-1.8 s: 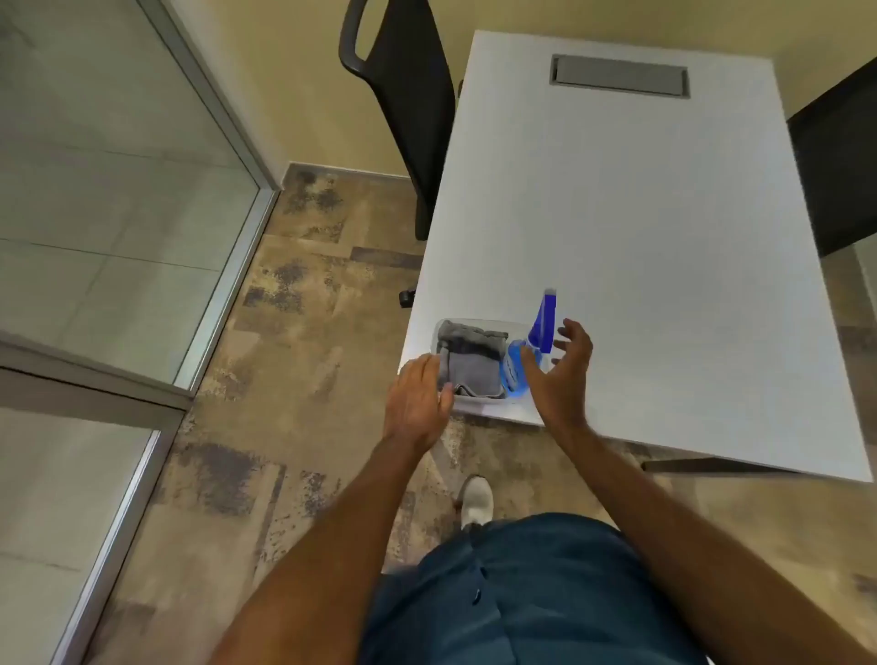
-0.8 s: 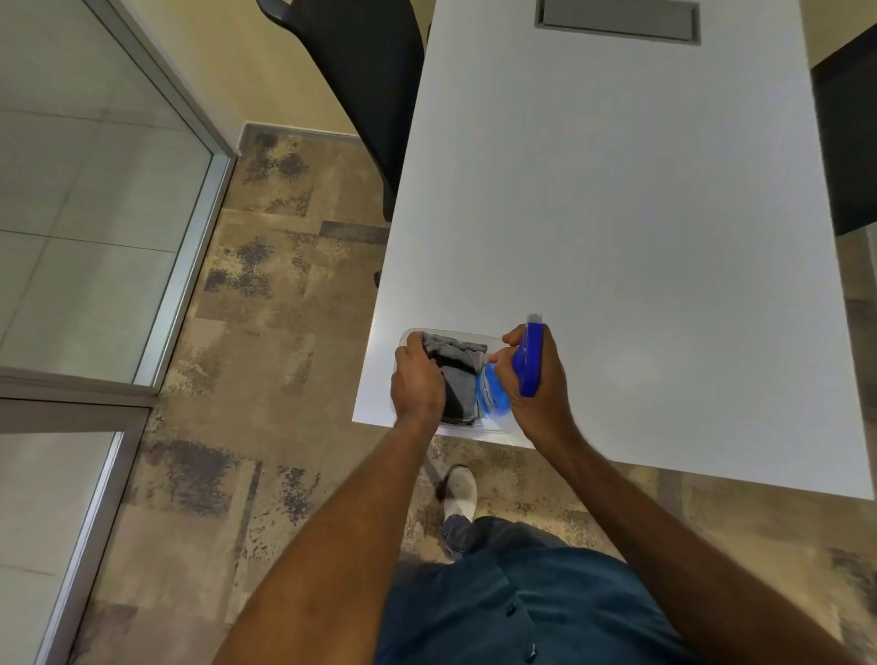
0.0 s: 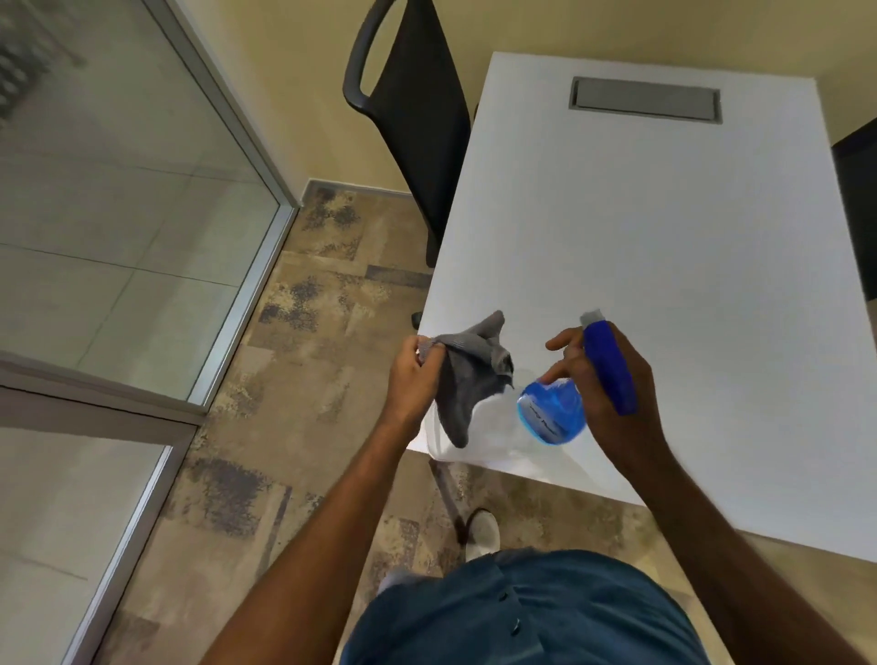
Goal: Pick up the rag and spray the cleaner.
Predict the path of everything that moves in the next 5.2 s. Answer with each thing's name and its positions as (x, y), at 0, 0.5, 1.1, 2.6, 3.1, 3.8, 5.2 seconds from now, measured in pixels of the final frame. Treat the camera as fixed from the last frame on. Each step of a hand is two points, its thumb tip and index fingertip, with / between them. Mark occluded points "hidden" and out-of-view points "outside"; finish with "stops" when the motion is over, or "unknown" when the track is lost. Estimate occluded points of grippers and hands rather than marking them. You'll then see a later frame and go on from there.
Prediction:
gray cleaning rag: (466, 373) (449, 402) (419, 398) (347, 381) (315, 382) (318, 388) (346, 382)
blue spray bottle: (570, 395) (556, 432) (531, 428) (482, 479) (474, 468) (475, 466) (493, 457)
left hand: (438, 342)/(438, 349) (440, 331)/(439, 340) (376, 332)/(392, 334) (283, 318)/(307, 326) (249, 323)/(275, 332) (248, 327)/(274, 334) (282, 320)/(307, 330)
right hand: (568, 349)/(562, 351) (532, 375)/(518, 387) (504, 358)/(501, 368) (401, 428)/(410, 430) (394, 406)/(409, 407) (400, 423)/(416, 432) (430, 425)/(437, 428)

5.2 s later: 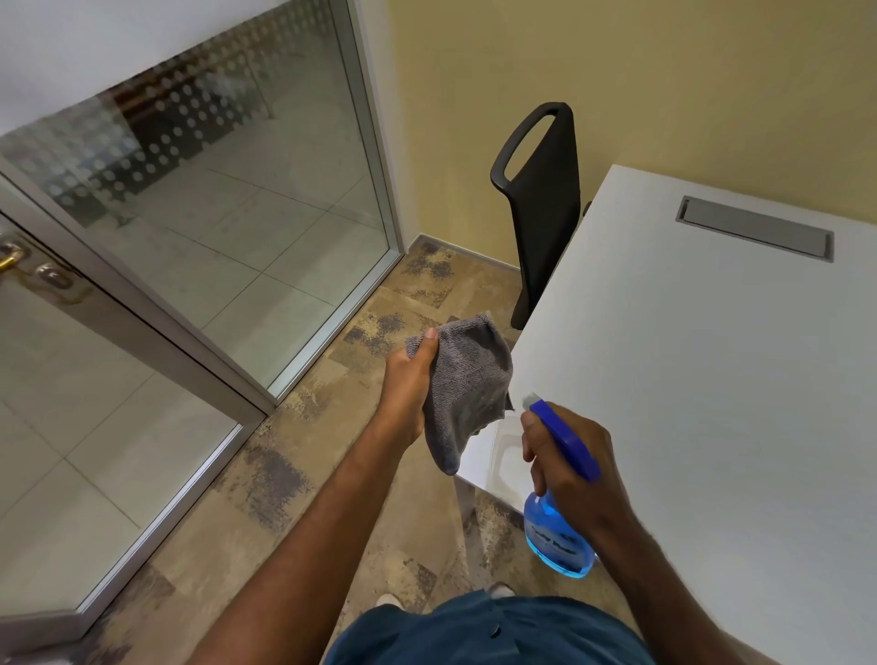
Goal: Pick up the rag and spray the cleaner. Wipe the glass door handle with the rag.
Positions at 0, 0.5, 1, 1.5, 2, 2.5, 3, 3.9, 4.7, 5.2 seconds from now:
gray cleaning rag: (466, 387) (469, 393) (468, 397) (458, 398) (424, 400) (265, 422) (85, 429) (55, 260) outside (1, 190)
blue spray bottle: (559, 502) (593, 443) (580, 463) (581, 471) (597, 472) (597, 472) (597, 472) hidden hidden hidden
left hand: (430, 328)/(442, 341) (438, 335)/(450, 349) (439, 345)/(445, 355) (430, 351)/(435, 357) (401, 358)/(400, 354) (246, 370)/(254, 360) (3, 376)/(48, 381) outside outside outside
right hand: (530, 436)/(533, 443) (590, 397)/(603, 404) (572, 427)/(594, 418) (572, 447)/(601, 425) (557, 477)/(629, 457) (266, 375)/(292, 346) (117, 364)/(115, 376) (34, 237)/(48, 225) outside (4, 239)/outside

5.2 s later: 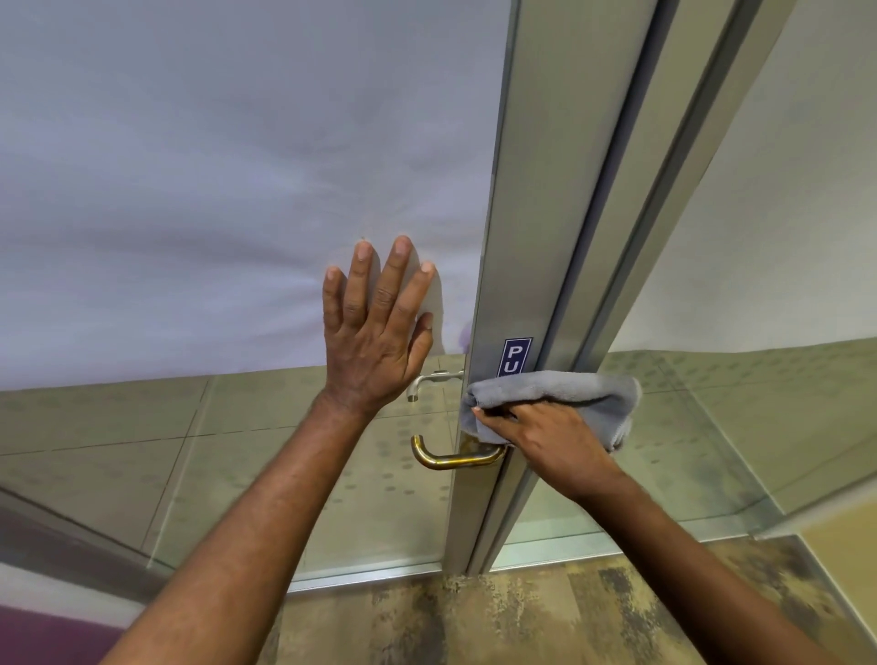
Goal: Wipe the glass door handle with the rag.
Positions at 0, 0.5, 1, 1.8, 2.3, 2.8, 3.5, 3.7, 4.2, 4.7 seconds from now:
gray cleaning rag: (559, 398) (537, 353) (557, 379) (556, 374) (536, 391) (520, 426) (495, 442) (485, 449) (457, 466) (469, 485)
right hand: (509, 439)/(477, 398) (503, 406)/(483, 346) (527, 415)/(510, 371) (524, 412)/(516, 370) (514, 428)/(479, 391) (506, 461)/(487, 414) (484, 481)/(483, 432) (477, 477)/(482, 433) (407, 521)/(439, 449) (397, 472)/(417, 438)

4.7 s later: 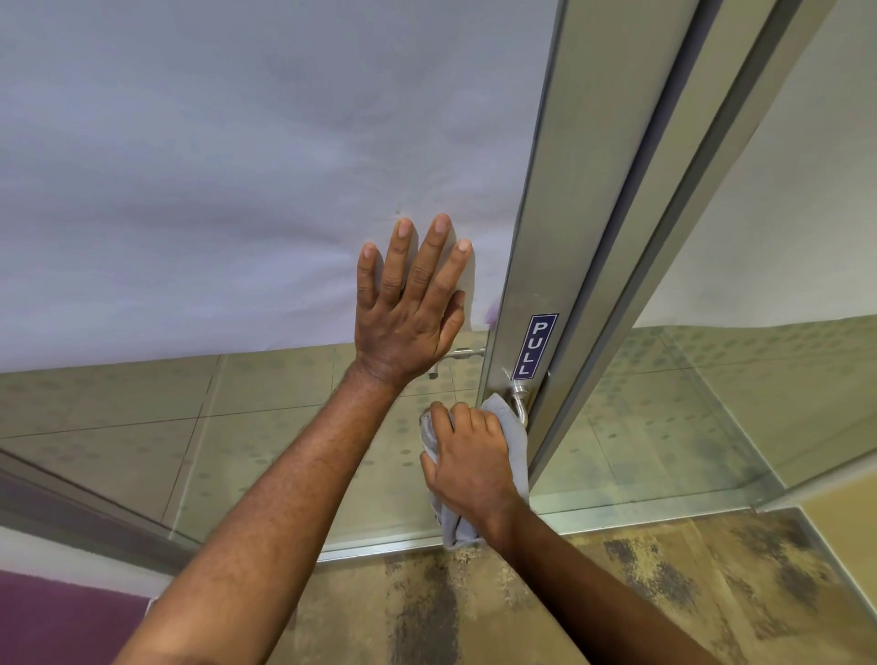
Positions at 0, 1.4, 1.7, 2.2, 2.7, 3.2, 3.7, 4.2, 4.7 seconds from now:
gray cleaning rag: (493, 459) (503, 441) (486, 484) (508, 432) (478, 483) (493, 486) (544, 453) (569, 455) (501, 467)
right hand: (423, 447)/(440, 414) (444, 441)/(453, 432) (416, 417)/(447, 419) (444, 455)/(444, 418) (519, 425)/(516, 416) (563, 427)/(528, 432) (633, 419)/(592, 410) (683, 408)/(629, 406) (555, 417)/(530, 412)

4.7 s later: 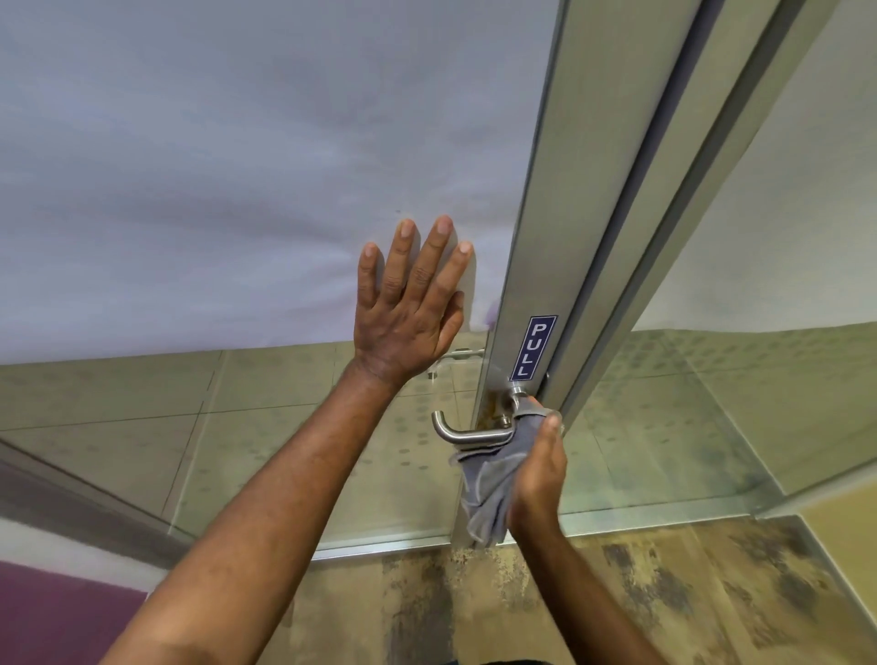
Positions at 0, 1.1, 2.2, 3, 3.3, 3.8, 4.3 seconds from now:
gray cleaning rag: (497, 469) (500, 450) (475, 486) (555, 471) (526, 421) (501, 474) (527, 428)
right hand: (553, 419)/(528, 414) (536, 421)/(535, 409) (521, 401)/(496, 414) (572, 434)/(571, 434) (526, 417)/(540, 390) (518, 446)/(520, 446) (526, 440)/(544, 406)

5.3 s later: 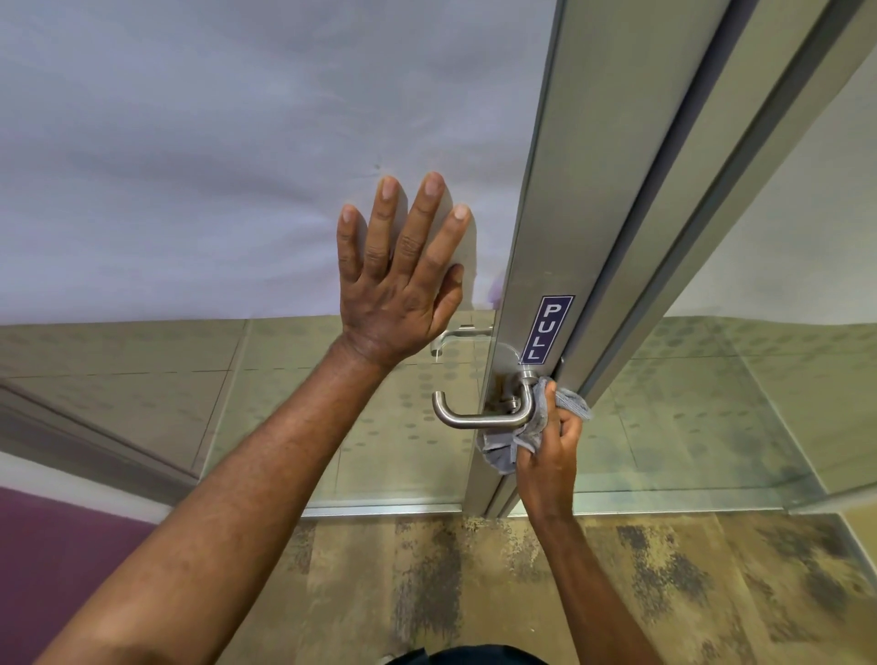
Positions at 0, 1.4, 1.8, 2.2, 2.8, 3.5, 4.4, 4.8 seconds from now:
gray cleaning rag: (521, 432) (500, 458) (446, 448) (422, 442) (483, 396) (478, 430) (501, 455) (485, 465)
right hand: (523, 441)/(551, 385) (489, 469)/(495, 458) (465, 441)/(469, 437) (442, 426)/(455, 425) (442, 399)/(454, 397) (448, 436)/(469, 431) (486, 462)/(498, 446) (499, 458)/(503, 441)

